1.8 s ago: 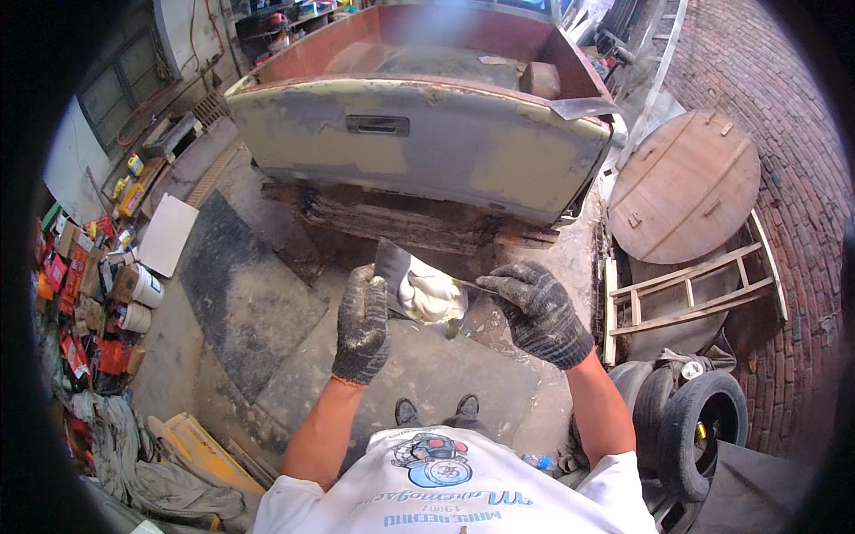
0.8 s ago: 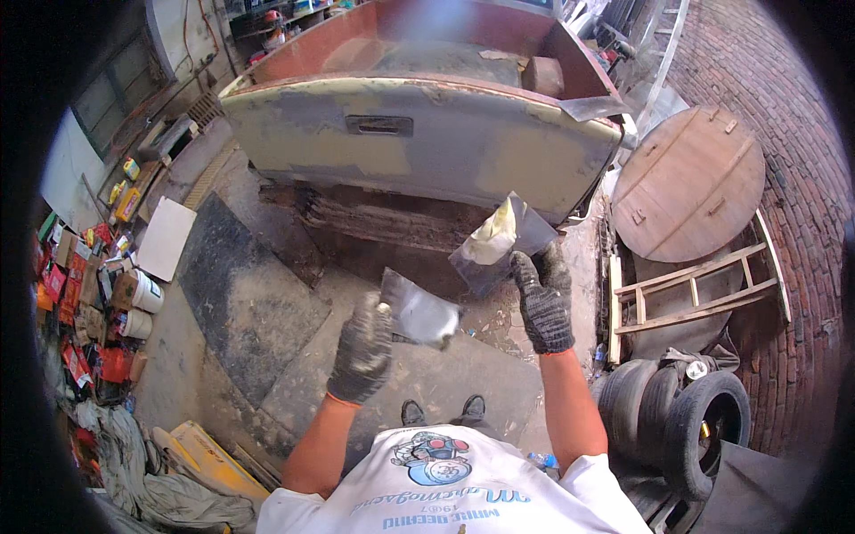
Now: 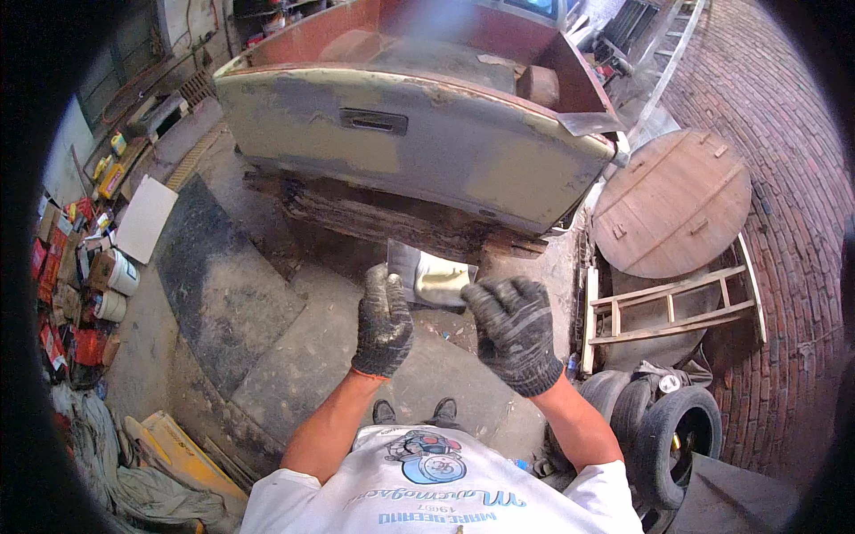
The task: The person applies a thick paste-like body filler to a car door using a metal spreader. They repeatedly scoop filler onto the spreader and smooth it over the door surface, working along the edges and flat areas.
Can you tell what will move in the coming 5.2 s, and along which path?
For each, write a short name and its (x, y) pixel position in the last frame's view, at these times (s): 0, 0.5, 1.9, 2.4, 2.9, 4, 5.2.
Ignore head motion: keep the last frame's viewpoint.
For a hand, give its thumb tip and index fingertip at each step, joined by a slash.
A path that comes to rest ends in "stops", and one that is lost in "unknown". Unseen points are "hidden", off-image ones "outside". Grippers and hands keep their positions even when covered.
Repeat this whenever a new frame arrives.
small metal spreader: (425, 276) (435, 294) (400, 323) (391, 283) (422, 308) (391, 315) (394, 304)
small metal spreader: (468, 286) (463, 280) (440, 285) (440, 304) (453, 292) (422, 307) (416, 312)
left hand: (394, 279)/(395, 271) (393, 283)/(401, 277) (357, 306)/(363, 299) (372, 292)/(374, 282) (385, 298)/(391, 293) (383, 349)/(381, 324) (358, 302)/(357, 287)
right hand: (483, 321)/(464, 291) (500, 311)/(485, 284) (454, 309)/(452, 292) (469, 339)/(451, 310) (477, 319)/(462, 288) (437, 306)/(430, 306) (452, 340)/(438, 308)

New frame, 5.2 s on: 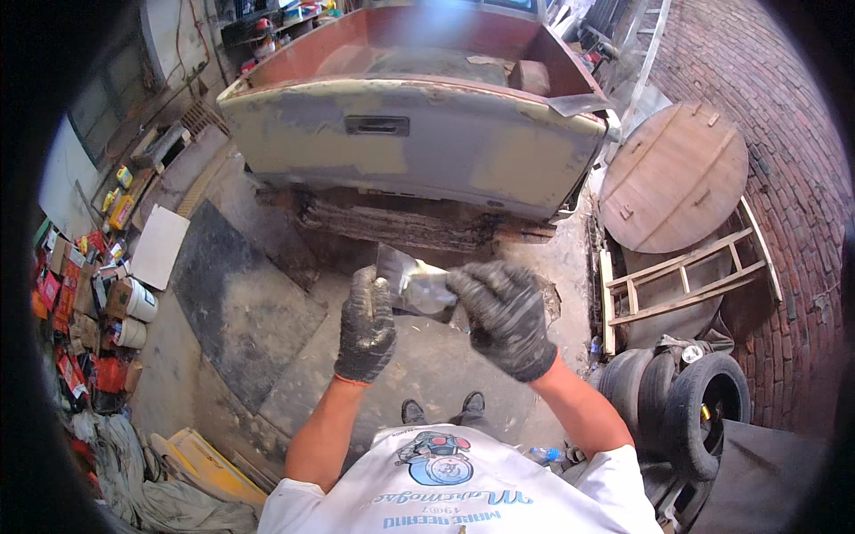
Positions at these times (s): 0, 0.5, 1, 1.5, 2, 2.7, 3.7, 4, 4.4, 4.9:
small metal spreader: (414, 283) (389, 269) (406, 283) (408, 307) (398, 265) (424, 275) (420, 288) (420, 302) (412, 273) (420, 273)
small metal spreader: (436, 284) (485, 258) (429, 297) (468, 253) (453, 278) (456, 266) (445, 292) (462, 254) (461, 264) (459, 280)
left hand: (380, 284)/(379, 271) (351, 276)/(355, 264) (400, 304)/(399, 281) (367, 296)/(374, 285) (381, 275)/(382, 265) (388, 270)/(393, 262) (402, 321)/(410, 298) (382, 293)/(387, 286) (379, 274)/(382, 266) (392, 274)/(395, 266)
right hand: (472, 309)/(456, 276) (506, 279)/(503, 261) (446, 292)/(444, 298) (475, 272)/(477, 257) (478, 314)/(460, 285) (486, 282)/(471, 264) (461, 285)/(459, 288) (477, 272)/(477, 259) (490, 294)/(475, 268) (468, 315)/(452, 283)

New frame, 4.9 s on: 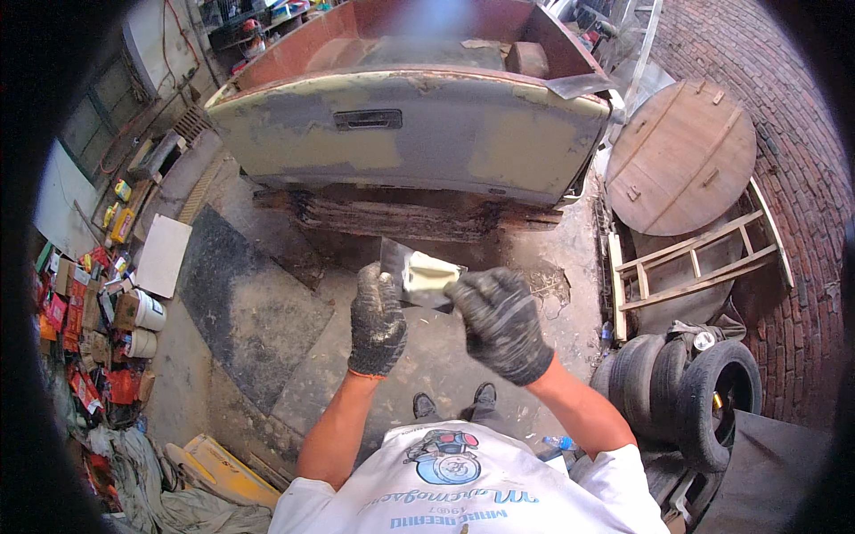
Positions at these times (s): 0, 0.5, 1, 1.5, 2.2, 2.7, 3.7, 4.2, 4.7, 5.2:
small metal spreader: (418, 275) (396, 269) (394, 272) (394, 294) (383, 296) (361, 320) (360, 322) (385, 278) (401, 243) (388, 221)
small metal spreader: (458, 282) (467, 258) (434, 297) (449, 248) (438, 268) (400, 280) (502, 251) (539, 220) (524, 222) (546, 181)
left hand: (389, 278)/(392, 268) (358, 273)/(360, 259) (390, 292)/(390, 277) (373, 313)/(369, 290) (363, 325)/(353, 298) (361, 306)/(382, 289) (353, 314)/(360, 315) (371, 265)/(379, 262) (393, 227)/(396, 229) (386, 203)/(386, 207)
right hand: (469, 317)/(451, 286) (506, 274)/(489, 254) (449, 291)/(449, 294) (469, 251)/(466, 246) (458, 264)/(461, 265) (418, 272)/(418, 268) (519, 252)/(512, 252) (549, 222)/(547, 219) (535, 221)/(531, 220) (552, 175)/(550, 181)

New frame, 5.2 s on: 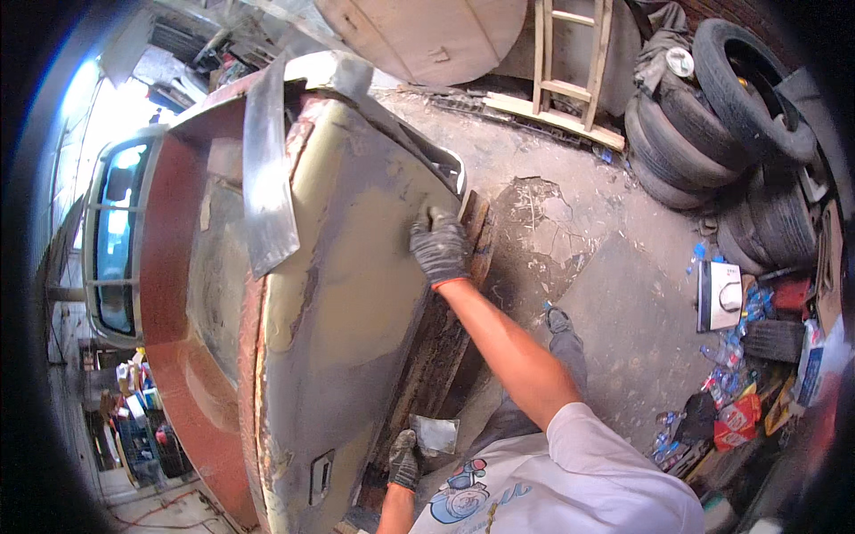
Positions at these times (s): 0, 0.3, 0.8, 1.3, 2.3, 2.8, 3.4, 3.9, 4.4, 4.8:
small metal spreader: (427, 224) (450, 235) (430, 222) (458, 234) (386, 181) (459, 238) (392, 171) (467, 247) (457, 225) (440, 196)
right hand: (422, 212)/(428, 215) (453, 225)/(455, 224) (428, 222)/(431, 225) (462, 224)/(462, 227) (380, 189)/(390, 193) (463, 223)/(464, 230) (388, 177)/(397, 186) (477, 232)/(476, 239) (459, 214)/(460, 221) (433, 198)/(438, 201)

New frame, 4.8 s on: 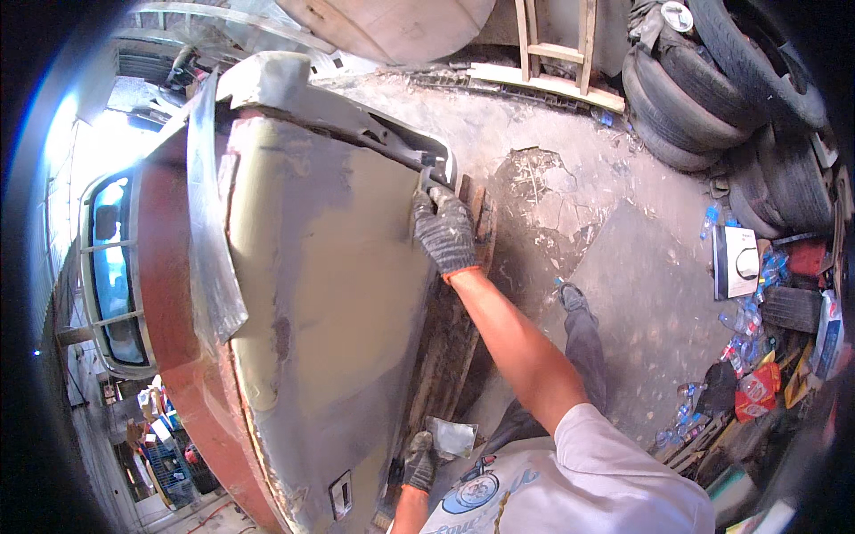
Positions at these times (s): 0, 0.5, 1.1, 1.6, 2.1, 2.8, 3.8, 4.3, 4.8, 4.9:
small metal spreader: (452, 437) (448, 430) (447, 437) (447, 433) (444, 443) (447, 432) (448, 437) (445, 443) (450, 399) (456, 397)
small metal spreader: (426, 190) (388, 210) (417, 212) (442, 228) (451, 247) (375, 253) (391, 288) (360, 336) (353, 352) (355, 358)
left hand: (424, 435)/(432, 435) (423, 429)/(430, 428) (422, 435)/(429, 435) (422, 432)/(428, 432) (420, 441)/(425, 440) (418, 432)/(426, 430) (420, 436)/(428, 433) (416, 431)/(421, 422) (420, 425)/(423, 416) (426, 423)/(430, 415)
right hand: (418, 193)/(425, 194) (403, 218)/(405, 223) (412, 213)/(418, 216) (451, 218)/(452, 222) (455, 237)/(455, 240) (389, 267)/(398, 273) (391, 312)/(390, 301) (366, 375)/(362, 348) (362, 390)/(356, 366) (370, 392)/(363, 368)

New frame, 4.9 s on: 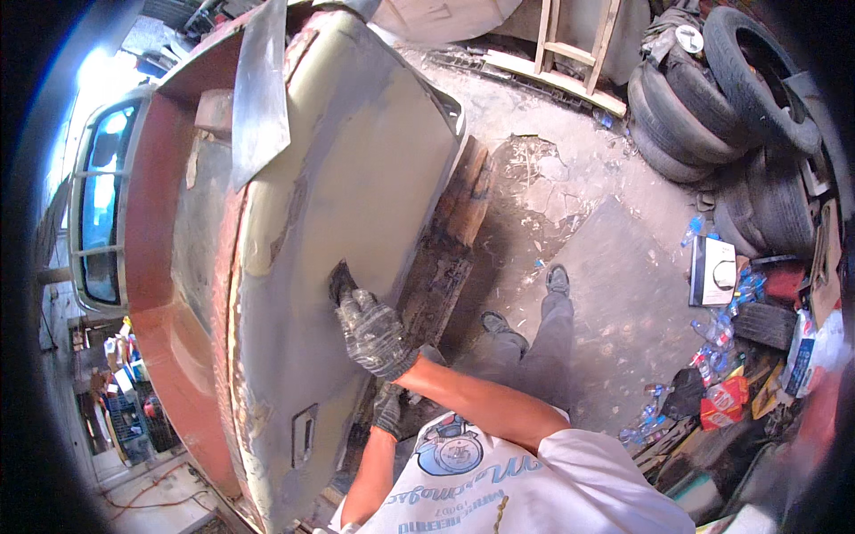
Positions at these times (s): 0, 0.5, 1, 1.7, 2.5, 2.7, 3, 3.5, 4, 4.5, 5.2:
small metal spreader: (429, 356) (434, 336) (428, 331) stops
small metal spreader: (342, 283) (581, 272) (615, 266) (576, 218) (636, 132) (575, 269) (562, 294) (599, 204) (536, 171) (493, 152) (484, 153)
long flexible metal blade: (261, 87) hidden hidden (260, 82) (550, 320) (572, 319) (553, 329) (494, 349) (495, 292) (457, 220) (454, 219)
left hand: (398, 377)/(402, 370) (436, 351)/(437, 348) (442, 331)/(432, 324) (215, 144)/(216, 152) (534, 286)/(558, 292) (576, 299)/(601, 305) (550, 360)/(589, 358) (491, 383)/(510, 368) (515, 296)/(511, 291) (438, 282)/(444, 274) (430, 279)/(444, 270)
right hand: (352, 320)/(349, 294) (590, 263)/(587, 267) (623, 258)/(625, 264) (592, 213)/(587, 214) (678, 175)/(667, 147) (608, 270)/(583, 262) (612, 288)/(571, 295) (608, 203)/(596, 186) (557, 256)/(546, 245) (486, 162)/(485, 165) (480, 163)/(476, 167)

